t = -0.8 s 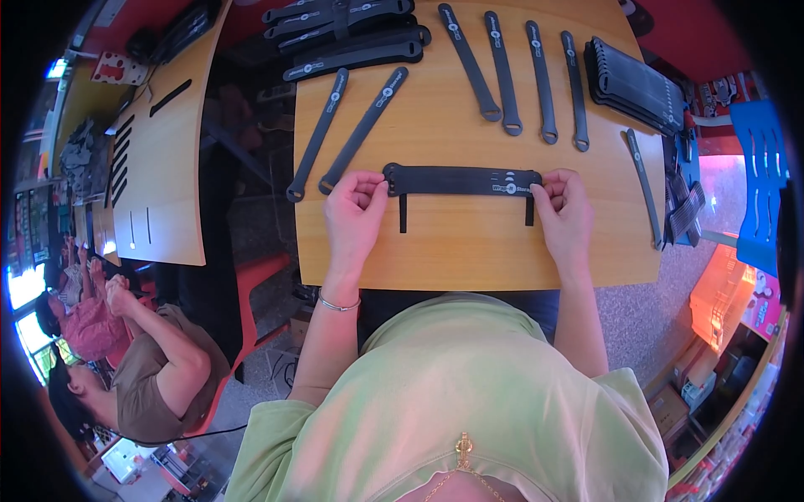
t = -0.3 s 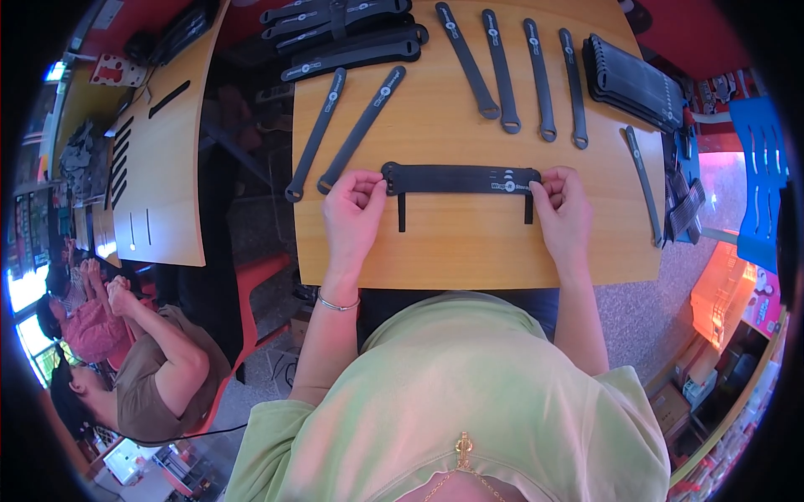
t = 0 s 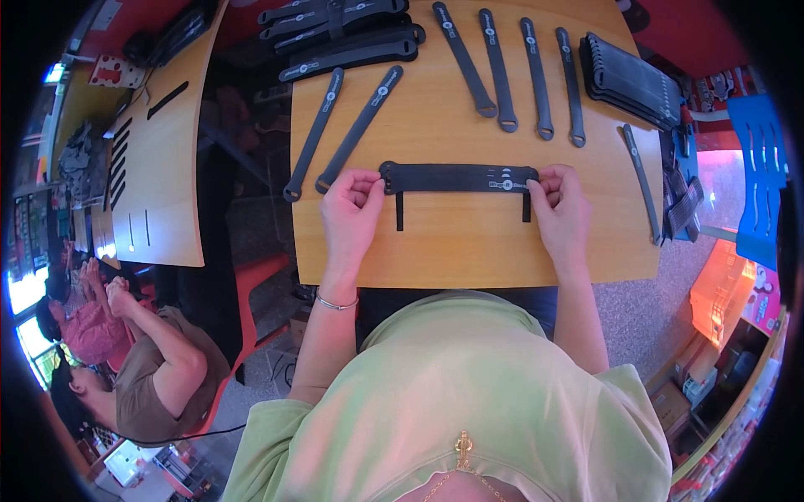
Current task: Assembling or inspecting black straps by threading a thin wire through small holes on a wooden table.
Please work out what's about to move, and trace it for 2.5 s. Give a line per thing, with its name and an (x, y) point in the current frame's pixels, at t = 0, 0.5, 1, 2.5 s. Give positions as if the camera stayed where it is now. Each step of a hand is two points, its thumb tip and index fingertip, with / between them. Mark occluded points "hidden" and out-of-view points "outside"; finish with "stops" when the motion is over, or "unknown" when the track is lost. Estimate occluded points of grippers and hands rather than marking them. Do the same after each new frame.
black strap with white logo: (643, 182) (643, 182) (643, 182) (524, 213)
left hand: (384, 180)/(382, 176) (384, 181)/(381, 176) (386, 182)/(379, 174) (466, 250)/(471, 228)
right hand: (536, 181)/(548, 171) (534, 182)/(546, 171) (539, 179)/(553, 164) (575, 195)/(574, 186)

